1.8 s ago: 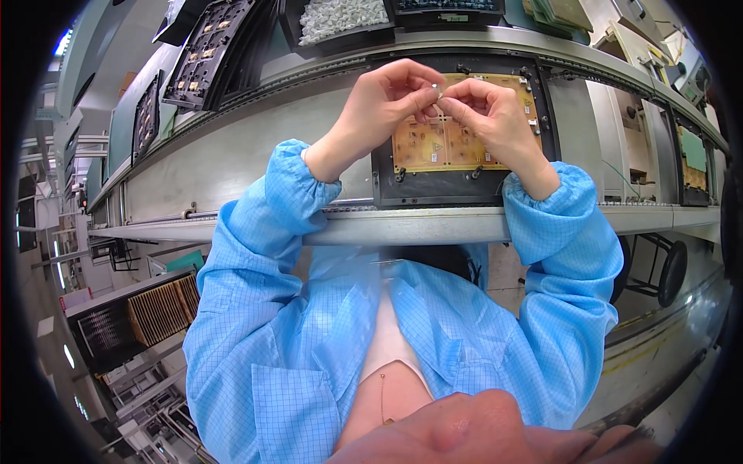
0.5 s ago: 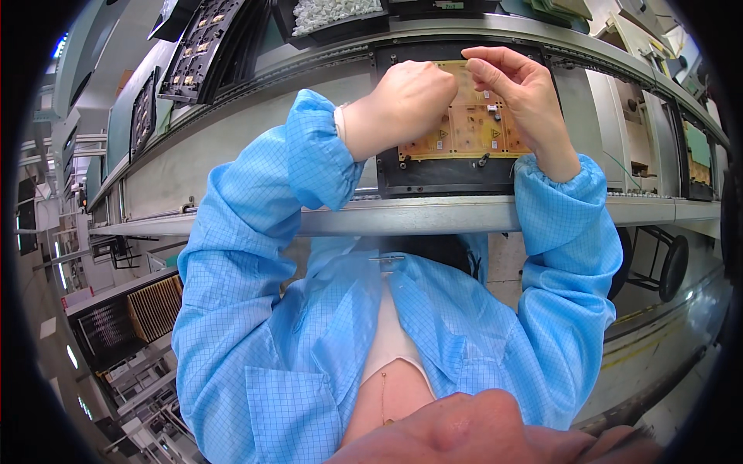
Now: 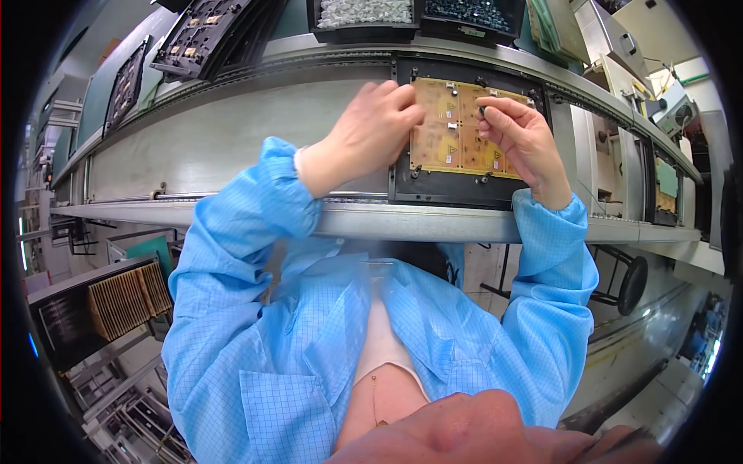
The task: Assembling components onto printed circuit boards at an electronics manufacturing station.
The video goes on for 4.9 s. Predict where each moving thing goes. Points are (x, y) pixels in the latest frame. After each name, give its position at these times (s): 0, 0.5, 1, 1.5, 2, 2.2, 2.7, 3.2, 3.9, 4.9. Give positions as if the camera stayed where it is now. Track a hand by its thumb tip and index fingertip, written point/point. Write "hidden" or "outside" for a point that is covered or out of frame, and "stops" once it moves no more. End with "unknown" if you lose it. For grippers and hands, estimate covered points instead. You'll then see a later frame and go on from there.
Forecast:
black PCB carrier tray: (469, 133) (491, 131) (472, 127) (474, 125) (490, 133) (505, 138) (438, 137) (422, 138) stops
yellow circuit board panel: (469, 128) (491, 127) (472, 121) (476, 120) (491, 129) (506, 134) (438, 134) (424, 137) stops
green cover plate: hidden hidden hidden hidden hidden (185, 47) (135, 66) (357, 14) (443, 97) (417, 115)
small white connector: (452, 125) (486, 131) (468, 125) (476, 125) (480, 127) (496, 133) (416, 135) (388, 126) hidden hidden
small dark capacitor: (481, 111) (496, 128) (472, 134) (477, 134) (484, 135) (499, 141) (419, 143) (391, 134) hidden hidden
left hand: (408, 128)/(419, 119) (413, 149)/(427, 144) (380, 143)/(406, 140) (388, 145)/(415, 141) (183, 63)/(186, 49) (191, 54)/(171, 61) (133, 66)/(133, 70) (234, 5)/outside (405, 133)/(442, 71) (391, 150)/(415, 98)
right hand: (493, 112)/(478, 100) (499, 130)/(496, 124) (478, 134)/(476, 127) (483, 134)/(484, 129) (557, 116)/(562, 109) (568, 129)/(570, 139) (522, 125)/(521, 143) (511, 34)/(500, 1) (501, 95)/(472, 94) (534, 103)/(500, 104)

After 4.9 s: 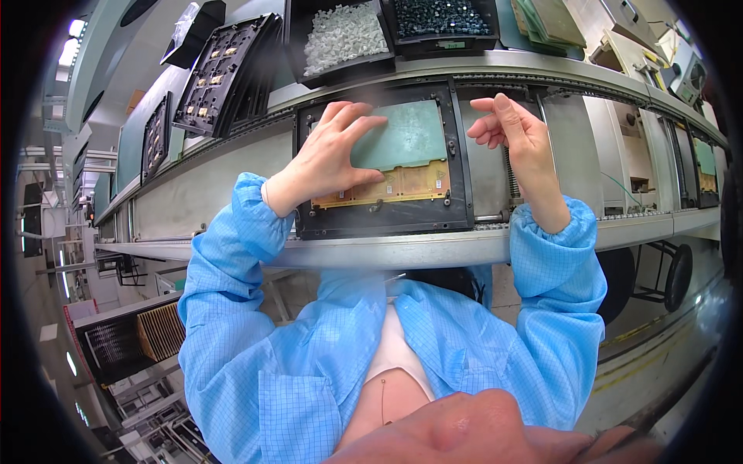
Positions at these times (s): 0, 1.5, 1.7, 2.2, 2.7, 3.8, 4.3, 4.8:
black PCB carrier tray: (381, 160) (381, 160) (381, 160) (391, 151) (515, 134) hidden hidden hidden
yellow circuit board panel: (381, 162) (381, 162) (381, 162) (388, 151) (512, 134) hidden hidden hidden
green cover plate: (392, 136) (405, 140) (409, 141) (413, 135) (531, 124) hidden hidden hidden
stack of green cover plates: hidden hidden hidden hidden hidden (337, 459) outside outside
left hand: (374, 175)/(385, 120) (377, 175)/(386, 122) (383, 177)/(382, 122) (338, 156)/(339, 142) (414, 163)/(424, 142) (329, 434)/(332, 457) (347, 449)/(344, 461) outside
right hand: (502, 95)/(473, 105) (481, 152)/(483, 145) (493, 149)/(496, 139) (387, 235)/(365, 204) (449, 217)/(460, 203) (376, 160)/(357, 154) (344, 210)/(335, 196) (337, 237)/(333, 219)

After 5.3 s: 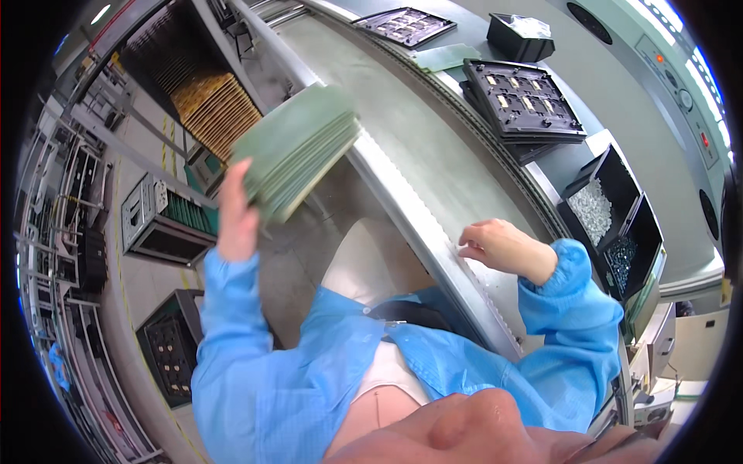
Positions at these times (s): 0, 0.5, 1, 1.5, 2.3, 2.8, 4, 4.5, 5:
stack of green cover plates: (296, 151) (441, 47) (446, 50) stops
black PCB carrier tray: (525, 100) (525, 100) (523, 89) (512, 112) (518, 266) (504, 258) (506, 263) (531, 266) (531, 268)
yellow circuit board panel: hidden hidden hidden hidden hidden hidden hidden (198, 108) (216, 96)
left hand: (259, 197)/(248, 159) (413, 37)/(414, 41) (432, 49)/(413, 57) (465, 109)/(455, 118) (488, 197)/(505, 198) (497, 189)/(512, 188) (480, 204)/(482, 195) (234, 79)/(213, 64) (222, 115)/(225, 103)
right hand: (463, 259)/(465, 249) (535, 277)/(539, 275) (494, 149)/(503, 126) (468, 162)/(475, 146) (568, 296)/(573, 280) (548, 304)/(553, 288) (536, 304)/(535, 300) (578, 306)/(583, 298) (584, 311)/(592, 303)

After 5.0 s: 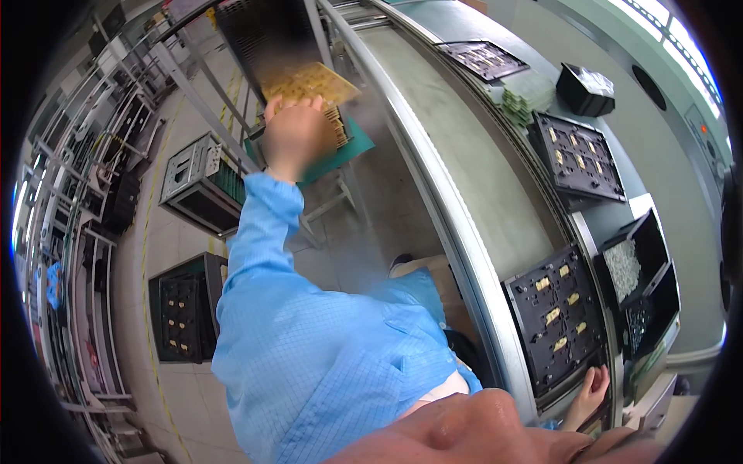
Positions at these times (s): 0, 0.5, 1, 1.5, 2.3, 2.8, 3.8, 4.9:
black PCB carrier tray: (557, 319) (541, 323) stops
yellow circuit board panel: (311, 88) (548, 286) (574, 309) (552, 319) (549, 324) stops
left hand: (314, 108)/(319, 98) (512, 317)/(523, 323) (542, 251)/(562, 256) (547, 246)/(562, 255) (534, 285)/(549, 280) (529, 288)/(547, 281) (524, 289)/(542, 280) (506, 287)/(509, 288)
right hand: (594, 370)/(602, 365) (565, 316)/(574, 298) (603, 313)/(603, 298) (581, 315)/(579, 304) (572, 335)/(579, 325) (550, 369)/(563, 346) (557, 367)/(567, 354) (531, 396)/(535, 389)

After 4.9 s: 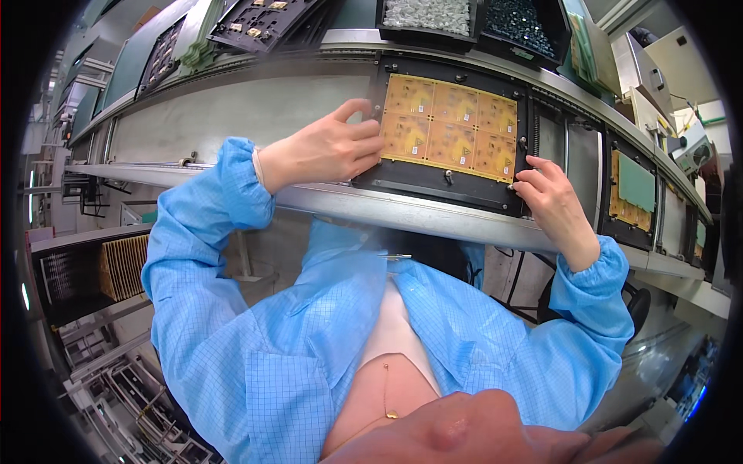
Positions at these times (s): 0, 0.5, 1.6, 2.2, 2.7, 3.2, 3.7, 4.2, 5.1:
left hand: (363, 155)/(367, 152) (403, 171)/(396, 151) (445, 169)/(424, 155) (395, 121)/(376, 115) (388, 70)/(391, 69) (413, 55)/(408, 51) (409, 27)/(407, 22) (405, 93)/(411, 90) (382, 111)/(399, 106)
right hand: (529, 194)/(523, 185) (523, 181)/(518, 174) (517, 102)/(526, 102) (473, 84)/(481, 84) (516, 98)/(522, 87) (519, 117)/(530, 109) (499, 81)/(502, 74) (492, 32)/(495, 33) (443, 132)/(439, 127)

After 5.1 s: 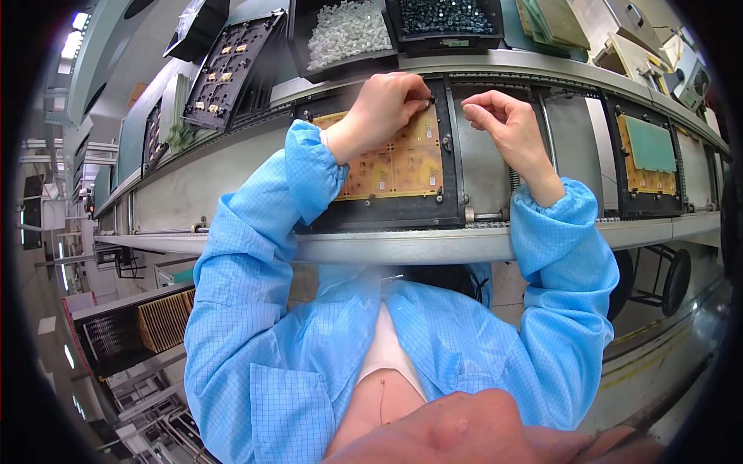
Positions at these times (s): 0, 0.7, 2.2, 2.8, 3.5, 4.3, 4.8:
small white connector: (431, 101) hidden (492, 103) stops
small dark capacitor: (464, 108) (470, 110) (529, 114) (525, 115) (528, 111) (490, 106) hidden
small white connector: hidden hidden (433, 30) (427, 87) (435, 95) (442, 109) (474, 129)
left hand: (412, 102)/(426, 94) (438, 102)/(437, 100) (432, 33)/(428, 26) (422, 87)/(426, 80) (427, 100)/(435, 93) (437, 108)/(442, 104) (463, 131)/(473, 124)
right hand: (470, 106)/(464, 104) (475, 110)/(470, 107) (534, 114)/(527, 106) (538, 116)/(531, 107) (543, 109)/(537, 100) (478, 6)/(486, 5) (501, 102)/(494, 92)

